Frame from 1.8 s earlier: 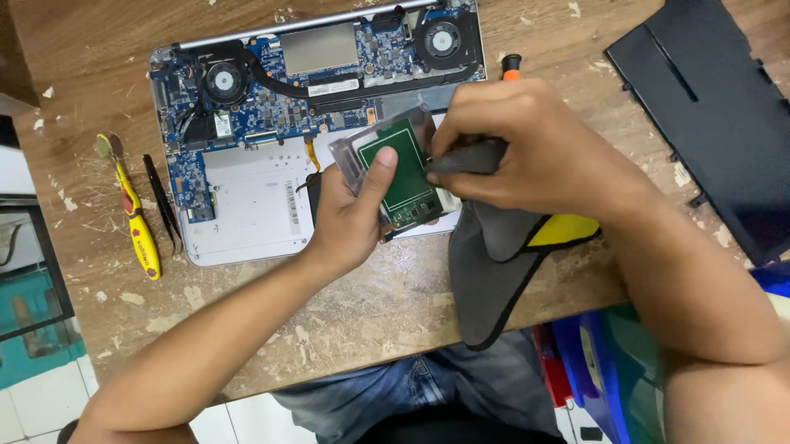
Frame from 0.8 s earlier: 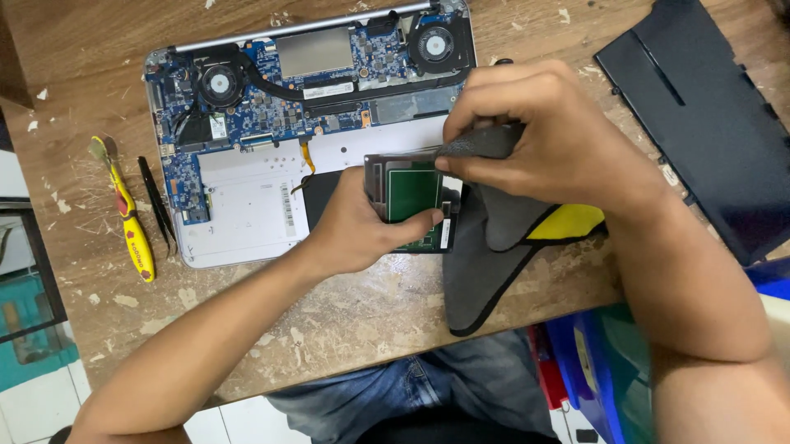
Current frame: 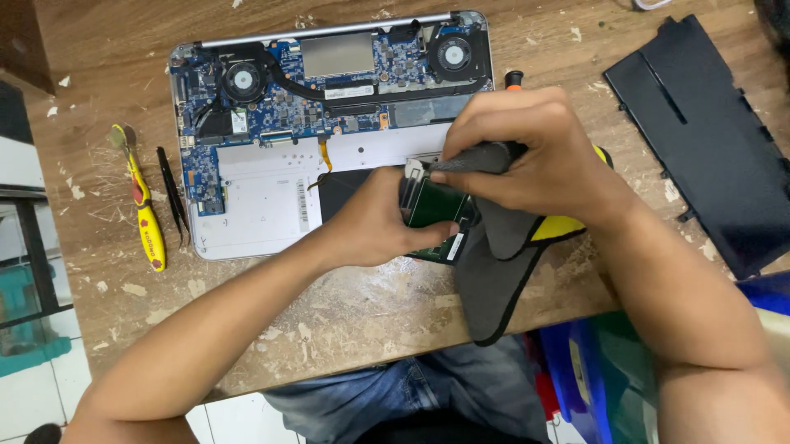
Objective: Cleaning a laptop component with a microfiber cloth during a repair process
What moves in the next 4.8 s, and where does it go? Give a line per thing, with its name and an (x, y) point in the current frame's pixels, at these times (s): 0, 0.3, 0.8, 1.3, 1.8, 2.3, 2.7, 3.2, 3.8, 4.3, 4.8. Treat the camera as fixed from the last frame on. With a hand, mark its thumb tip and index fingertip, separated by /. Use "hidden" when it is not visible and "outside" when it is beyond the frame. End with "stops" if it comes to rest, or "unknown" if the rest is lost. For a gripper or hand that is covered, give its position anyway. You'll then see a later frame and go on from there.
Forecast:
laptop touchpad module: (437, 210) (433, 209) (430, 198) (422, 188) (419, 187) (405, 165) (393, 157) (417, 185) (397, 157) (407, 168) (392, 157)
gray and yellow microfiber cloth: (509, 241) (502, 241) (518, 229) (519, 228) (510, 226) (518, 241) (523, 245) (508, 232) stops
left hand: (456, 225)/(459, 167) (455, 218)/(450, 147) (455, 208)/(450, 178) (449, 198)/(447, 161) (448, 195)/(447, 157) (425, 166)/(419, 147) (414, 158)/(402, 132) (453, 201)/(442, 175) (420, 160)/(413, 139) (434, 170)/(428, 162) (413, 150)/(410, 146)
right hand: (429, 177)/(451, 161) (428, 175)/(443, 162) (457, 162)/(471, 152) (456, 161)/(466, 144) (445, 146)/(459, 134) (439, 169)/(466, 142) (443, 185)/(463, 164) (431, 146)/(469, 132) (443, 150)/(454, 134) (433, 155)/(443, 141) (442, 176)/(439, 158)

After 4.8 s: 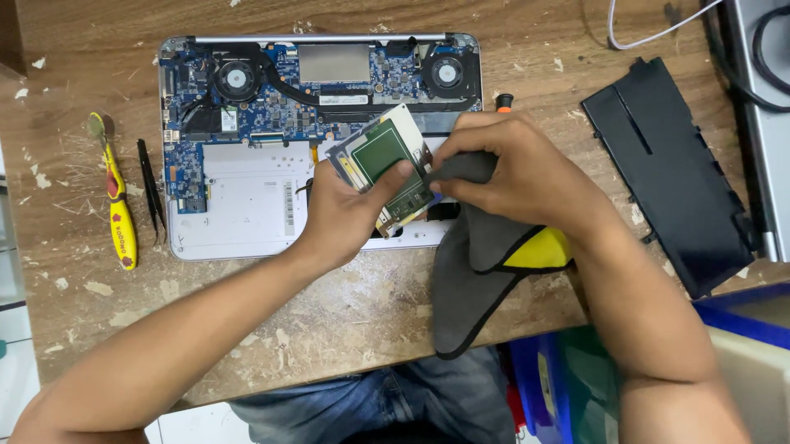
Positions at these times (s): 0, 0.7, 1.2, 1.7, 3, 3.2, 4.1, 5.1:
laptop touchpad module: (384, 168) (401, 193) (389, 173) (397, 171) (376, 168) (386, 175) stops
gray and yellow microfiber cloth: (488, 249) (474, 238) (479, 256) (481, 251) (485, 268) (487, 268) (495, 265) (503, 266)
left hand: (406, 162)/(402, 158) (427, 193)/(422, 185) (399, 161)/(405, 156) (398, 185)/(417, 149) (409, 173)/(393, 147) (421, 178)/(411, 156) (410, 177)/(390, 151) (418, 181)/(402, 158)
right hand: (432, 189)/(431, 172) (426, 147)/(439, 137) (431, 198)/(429, 179) (428, 172)/(423, 156) (429, 201)/(425, 194) (428, 194)/(427, 185) (439, 203)/(437, 194) (447, 204)/(439, 197)

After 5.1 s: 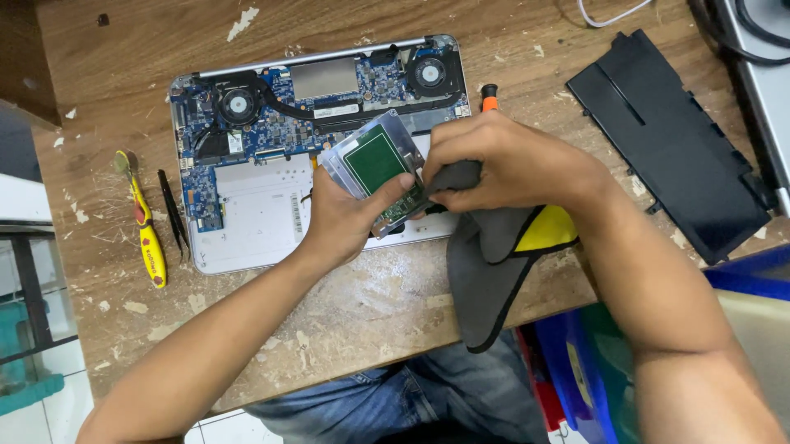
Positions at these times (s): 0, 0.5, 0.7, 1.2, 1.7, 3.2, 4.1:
laptop touchpad module: (377, 170) (400, 192) (397, 190) (378, 173) (402, 198) stops
gray and yellow microfiber cloth: (497, 247) (482, 230) (480, 230) (491, 245) (479, 230) stops
left hand: (409, 176)/(393, 157) (434, 210)/(417, 170) (431, 206)/(418, 152) (413, 184)/(398, 149) (434, 211)/(415, 183) (422, 201)/(410, 185) (433, 207)/(424, 178)
right hand: (438, 194)/(428, 188) (418, 151)/(429, 139) (419, 158)/(421, 145) (439, 204)/(425, 194) (422, 161)/(430, 154) (420, 166)/(421, 155) (417, 164)/(426, 151)

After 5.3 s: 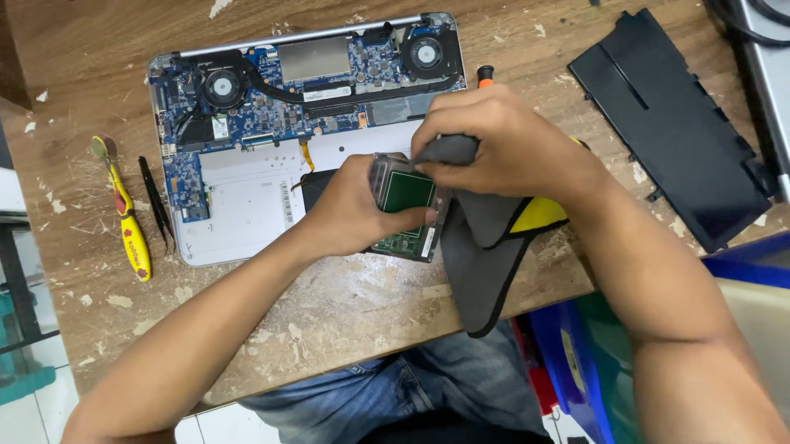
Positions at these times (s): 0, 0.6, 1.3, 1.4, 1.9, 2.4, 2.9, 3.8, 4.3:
laptop touchpad module: (407, 206) (412, 221) (406, 201) (405, 201) (400, 194) (391, 183) (386, 150) (380, 145) (357, 131)
gray and yellow microfiber cloth: (491, 232) (499, 233) (517, 229) (518, 229) (517, 231) (502, 228) (497, 227) (484, 212) (481, 221)
left hand: (435, 215)/(421, 199) (435, 232)/(407, 213) (437, 209)/(428, 188) (436, 206)/(430, 190) (431, 197)/(425, 172) (410, 174)/(409, 151) (381, 149)/(380, 122) (395, 160)/(394, 140) (382, 150)/(343, 136)
right hand: (419, 165)/(417, 159) (415, 169)/(405, 163) (455, 169)/(446, 159) (453, 166)/(444, 158) (456, 160)/(447, 155) (428, 160)/(428, 150) (431, 141)/(429, 133) (432, 109)/(435, 105) (413, 138)/(438, 123)

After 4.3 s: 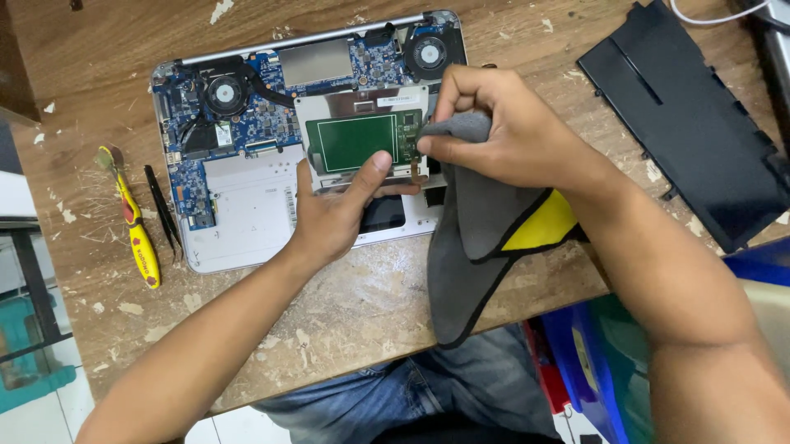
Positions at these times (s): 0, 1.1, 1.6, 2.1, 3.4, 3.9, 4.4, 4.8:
laptop touchpad module: (362, 138) (359, 123) (388, 148) (400, 177) (394, 170) (381, 159) (378, 174) (358, 166)
gray and yellow microfiber cloth: (489, 229) (483, 227) (484, 216) (484, 216) (486, 225) (485, 233) (482, 235) (477, 244)
left hand: (387, 157)/(347, 143) (359, 160)/(365, 118) (371, 164)/(384, 129) (405, 169)/(408, 142) (392, 156)/(389, 126) (376, 146)/(363, 120) (381, 156)/(369, 132) (359, 149)/(367, 107)
right hand: (418, 146)/(444, 129) (423, 143)/(440, 129) (440, 114)/(460, 102) (439, 117)/(456, 105) (421, 125)/(437, 112) (419, 168)/(420, 156) (411, 158)/(416, 147) (428, 195)/(415, 191)

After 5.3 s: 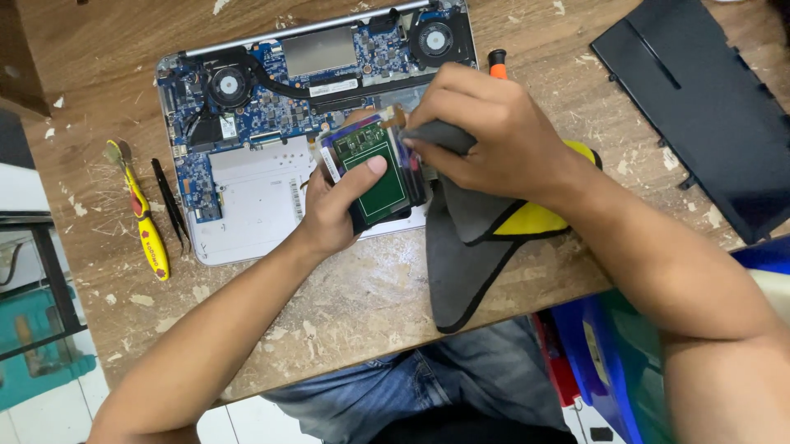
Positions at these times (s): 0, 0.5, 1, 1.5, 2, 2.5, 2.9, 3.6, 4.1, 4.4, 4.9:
laptop touchpad module: (373, 169) (367, 163) (371, 152) (387, 156) (392, 149) (375, 134) (356, 133) (354, 139) (382, 159) (395, 174) (401, 186)
gray and yellow microfiber cloth: (484, 224) (486, 229) (485, 223) (480, 226) (484, 211) (489, 216) (500, 227) (490, 223) (490, 221) (494, 218) (502, 216)
left hand: (380, 163)/(387, 117) (383, 152)/(378, 112) (390, 144)/(364, 102) (396, 149)/(367, 88) (359, 143)/(432, 118) (368, 146)/(377, 170) (337, 133)/(358, 123) (389, 149)/(377, 131) (405, 165)/(401, 141) (418, 182)/(419, 146) (422, 199)/(427, 159)
right hand: (406, 135)/(416, 129) (413, 166)/(417, 155) (420, 153)/(424, 140) (409, 167)/(419, 150) (417, 115)/(425, 92) (421, 131)/(431, 101) (441, 173)/(440, 141) (427, 147)/(427, 137) (422, 141)/(428, 128) (429, 121)/(441, 109) (438, 128)/(431, 120)

